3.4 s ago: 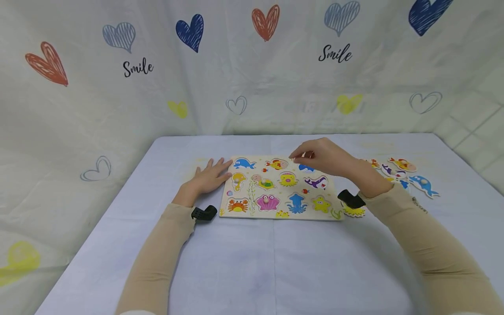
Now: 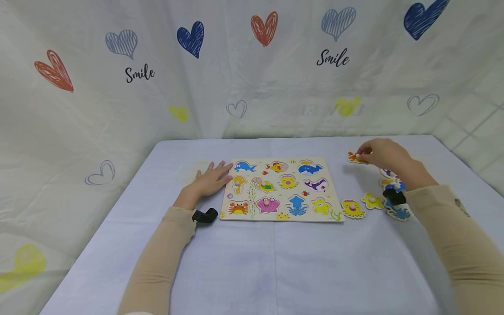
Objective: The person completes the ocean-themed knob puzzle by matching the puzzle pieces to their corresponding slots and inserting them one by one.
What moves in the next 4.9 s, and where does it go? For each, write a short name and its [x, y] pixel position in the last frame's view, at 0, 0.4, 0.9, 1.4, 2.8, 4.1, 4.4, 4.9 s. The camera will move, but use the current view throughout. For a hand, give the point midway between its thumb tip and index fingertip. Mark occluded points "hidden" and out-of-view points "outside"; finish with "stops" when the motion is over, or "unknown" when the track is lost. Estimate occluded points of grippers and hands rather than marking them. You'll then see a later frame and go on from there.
orange crab puzzle piece: [358, 157] [341, 159] [321, 168] [307, 173] [269, 197] [240, 207] stops
right hand: [367, 159] [350, 160] [328, 169] [314, 177] [275, 199] [244, 208] stops

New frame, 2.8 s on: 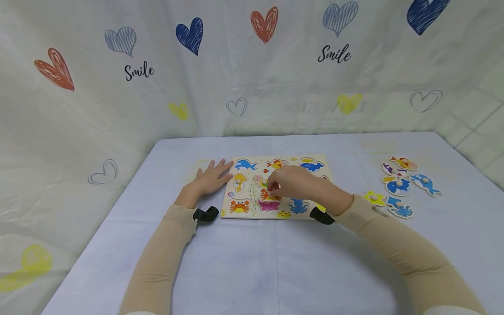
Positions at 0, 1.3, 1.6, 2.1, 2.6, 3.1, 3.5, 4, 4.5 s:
orange crab puzzle piece: [269, 195] [241, 206] stops
right hand: [276, 197] [245, 207] [243, 207] [243, 208] [242, 206] [257, 198] [283, 193] [328, 197] [359, 206]

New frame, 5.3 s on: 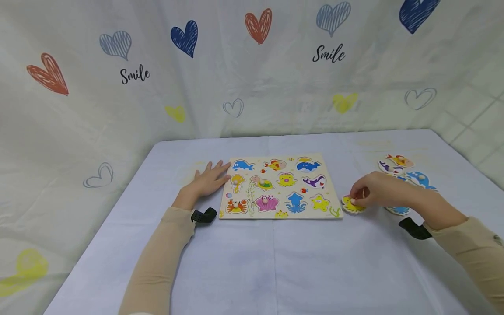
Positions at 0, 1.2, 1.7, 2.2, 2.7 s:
round yellow sea creature puzzle piece: [353, 205] [330, 178] [309, 177] [296, 178] [289, 179]
right hand: [358, 205] [334, 179] [314, 178] [302, 180] [296, 180]

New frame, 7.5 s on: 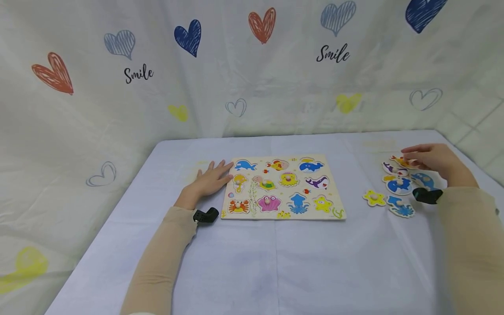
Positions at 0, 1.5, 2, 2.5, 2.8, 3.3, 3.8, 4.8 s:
orange and red fish puzzle piece: [404, 162] hidden hidden [389, 150] [373, 150] [348, 151] [322, 151] [287, 159]

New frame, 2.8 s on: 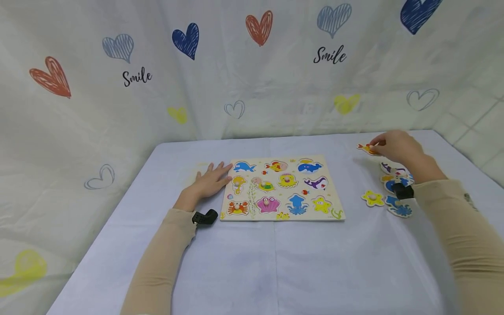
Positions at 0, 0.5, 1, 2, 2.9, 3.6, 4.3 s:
orange and red fish puzzle piece: [370, 150] [346, 151] [320, 151] [285, 160] [277, 166] stops
right hand: [381, 150] [353, 150] [327, 150] [291, 158] [282, 164] [281, 163] [288, 159]

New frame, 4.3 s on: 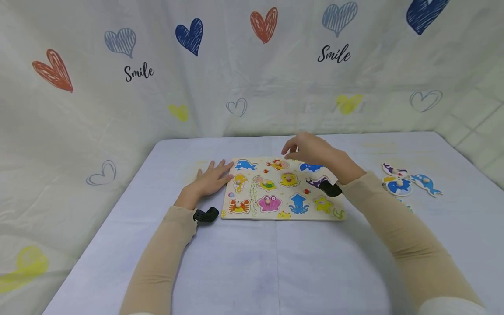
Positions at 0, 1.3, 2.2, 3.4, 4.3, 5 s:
yellow starfish puzzle piece: [374, 199] [374, 199] [374, 199] [376, 199] [371, 191] [340, 193]
right hand: [291, 158] [327, 204] [328, 203] [375, 198] [375, 193] [344, 195]

